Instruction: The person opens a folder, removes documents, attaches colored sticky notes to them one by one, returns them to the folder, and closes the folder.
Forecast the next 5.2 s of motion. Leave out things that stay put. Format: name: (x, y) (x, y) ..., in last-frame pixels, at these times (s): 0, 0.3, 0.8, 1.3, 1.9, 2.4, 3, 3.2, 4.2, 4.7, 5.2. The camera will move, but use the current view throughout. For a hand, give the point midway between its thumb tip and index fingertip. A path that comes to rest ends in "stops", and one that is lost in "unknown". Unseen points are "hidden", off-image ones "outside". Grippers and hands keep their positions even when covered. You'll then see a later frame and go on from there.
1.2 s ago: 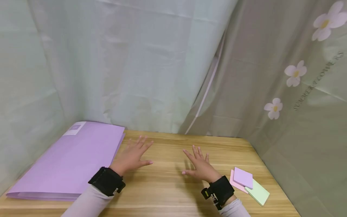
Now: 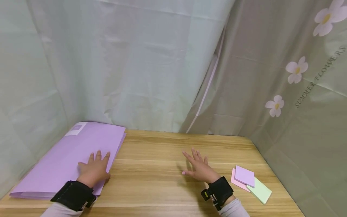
purple clip folder: (73, 159) (74, 159) (75, 159) (103, 163) (120, 171) (137, 175) (151, 172) (147, 172) (137, 173) stops
stack of printed technical drawings: hidden hidden hidden (118, 171) (132, 174) (155, 174) (173, 173) stops
left hand: (103, 166) (103, 163) (104, 159) (118, 150) (130, 141) (136, 134) (132, 130) (115, 131) (57, 153) (51, 167) (60, 179)
right hand: (177, 163) (177, 164) (178, 165) (181, 165) (178, 167) (177, 172) (187, 181) (189, 184) (190, 186) stops

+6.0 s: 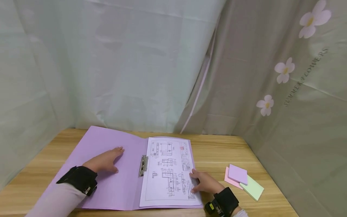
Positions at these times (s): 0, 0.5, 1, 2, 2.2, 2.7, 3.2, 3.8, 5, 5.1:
purple clip folder: (132, 171) (132, 174) (132, 174) (131, 174) (131, 171) (131, 170) (132, 169) (132, 170) (114, 163) (113, 163)
stack of printed technical drawings: (169, 171) (169, 171) (169, 171) (169, 171) (169, 171) (169, 171) (169, 171) (169, 171) (155, 168) (155, 168)
left hand: (114, 162) (133, 164) (136, 167) (138, 167) (137, 163) (139, 155) (137, 148) (139, 150) (130, 156) (129, 156)

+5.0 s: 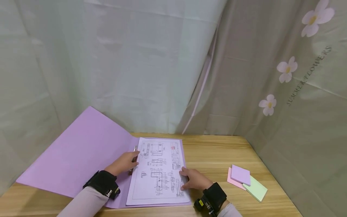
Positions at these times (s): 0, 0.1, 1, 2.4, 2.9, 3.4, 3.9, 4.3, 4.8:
purple clip folder: (117, 166) (116, 166) (113, 164) (80, 170) (63, 174) (52, 177) (44, 177) (43, 178) (47, 175)
stack of printed technical drawings: (158, 171) (158, 171) (169, 171) (180, 171) stops
left hand: (133, 159) (132, 159) (129, 161) (91, 180) (73, 189) (59, 195) (48, 201) (50, 199) (90, 180)
right hand: (174, 181) (173, 181) (185, 183) (194, 185) stops

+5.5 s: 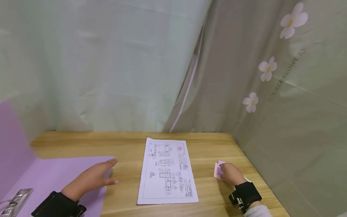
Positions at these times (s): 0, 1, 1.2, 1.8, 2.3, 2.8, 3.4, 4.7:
purple sticky note pad: (223, 166) (223, 165) (222, 164) (218, 159) (196, 160) (176, 171) (170, 172) (171, 159)
left hand: (111, 173) (115, 175) (115, 175) (120, 174) (136, 169) (155, 170) (161, 173) (160, 166)
right hand: (215, 173) (221, 174) (220, 171) (216, 163) (196, 164) (176, 170) (169, 172) (164, 160)

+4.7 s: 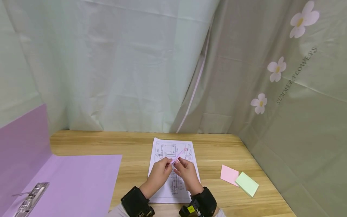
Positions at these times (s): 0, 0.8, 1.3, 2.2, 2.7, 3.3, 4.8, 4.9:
purple sticky note pad: (177, 158) (175, 157) (175, 159) (176, 157) (173, 156) (174, 159) (172, 174) (171, 175)
left hand: (166, 165) (169, 164) (167, 163) (165, 160) (166, 159) (165, 158) (167, 167) (166, 166)

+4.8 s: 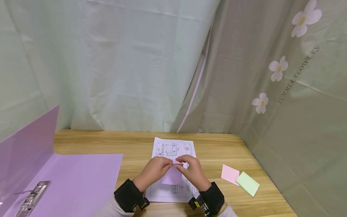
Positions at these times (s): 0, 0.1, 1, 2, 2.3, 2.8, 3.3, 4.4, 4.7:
purple sticky note pad: (172, 174) (171, 174) (173, 172) (197, 167) (210, 162) (214, 163) stops
single purple sticky note: hidden hidden (173, 161) (165, 152) (167, 150) (169, 158) (167, 164) (165, 176) (164, 176)
left hand: (167, 166) (166, 165) (164, 164) (154, 152) (157, 154) (159, 161) (157, 166) (156, 180) (155, 174)
right hand: (169, 164) (170, 164) (172, 168) (197, 165) (210, 161) (214, 159) (193, 156) (183, 158) (173, 161)

